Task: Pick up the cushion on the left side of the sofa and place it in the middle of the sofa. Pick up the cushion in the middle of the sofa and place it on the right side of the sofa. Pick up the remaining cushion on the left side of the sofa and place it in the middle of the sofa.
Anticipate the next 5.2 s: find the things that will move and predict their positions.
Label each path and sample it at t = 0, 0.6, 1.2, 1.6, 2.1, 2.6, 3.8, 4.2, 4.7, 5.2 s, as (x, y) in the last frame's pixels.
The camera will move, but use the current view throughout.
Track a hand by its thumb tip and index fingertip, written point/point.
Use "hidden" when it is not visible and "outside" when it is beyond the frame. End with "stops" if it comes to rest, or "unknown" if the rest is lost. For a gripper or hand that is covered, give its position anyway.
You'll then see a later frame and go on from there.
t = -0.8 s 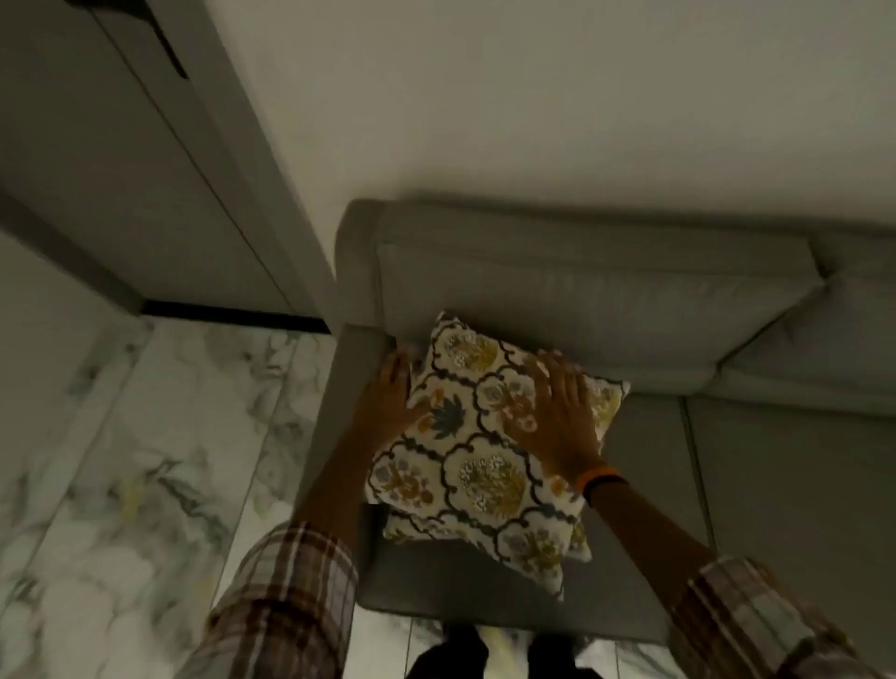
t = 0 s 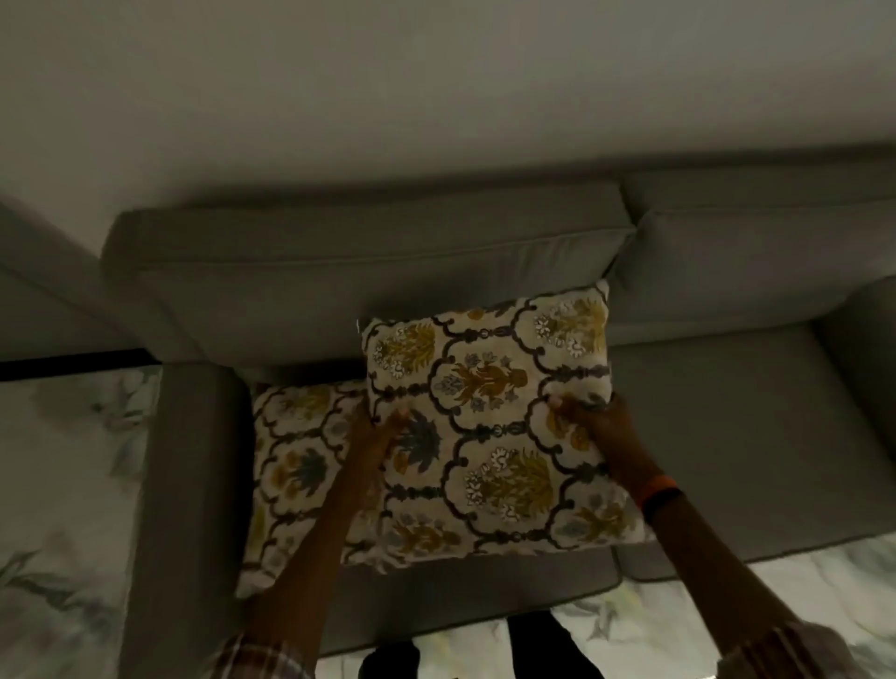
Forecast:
floral patterned cushion: (493, 427) (610, 347) (591, 353) stops
floral patterned cushion: (305, 476) (305, 476) (305, 476) (305, 476) (360, 474) (362, 466) (871, 341) (885, 314) (886, 313) (885, 321)
left hand: (413, 407)/(392, 404) (583, 386)/(533, 355) (561, 381)/(513, 350) (493, 413)/(454, 373) (325, 438)/(279, 406) (295, 429)/(270, 440) (842, 384)/(778, 347) (846, 349)/(811, 316) (837, 349)/(779, 323) (721, 433)/(693, 393)
right hand: (546, 406)/(556, 389) (621, 358)/(616, 311) (648, 372)/(654, 341) (538, 438)/(553, 415) (379, 493)/(387, 467) (419, 490)/(437, 437) (886, 324)/(876, 303) outside outside (744, 411)/(761, 397)

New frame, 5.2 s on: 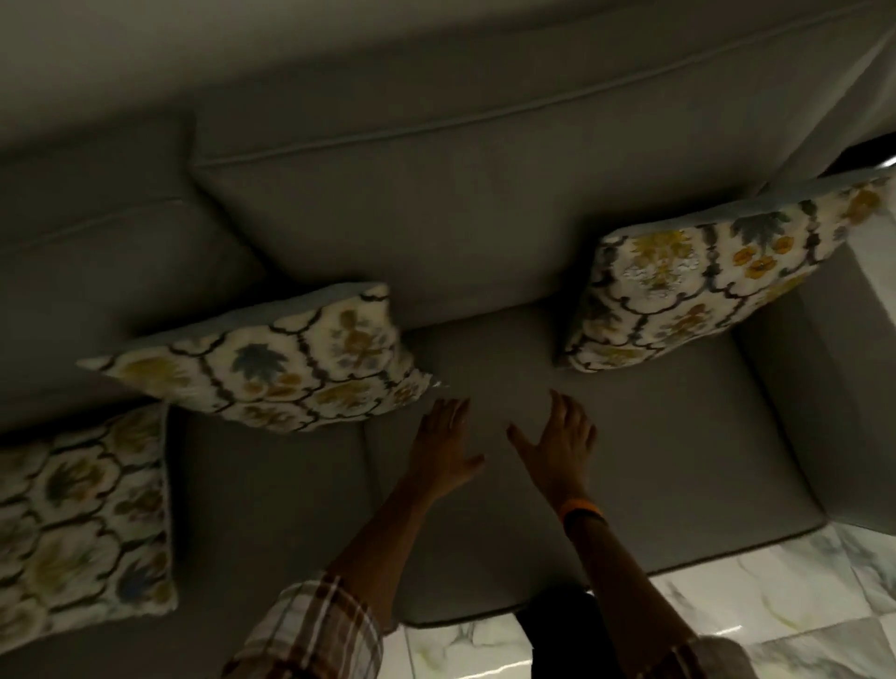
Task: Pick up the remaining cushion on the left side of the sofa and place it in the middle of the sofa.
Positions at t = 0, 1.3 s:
floral patterned cushion: (77, 521) outside
left hand: (486, 454)/(464, 398) outside
right hand: (506, 426)/(554, 396) (44, 531)/(12, 527)

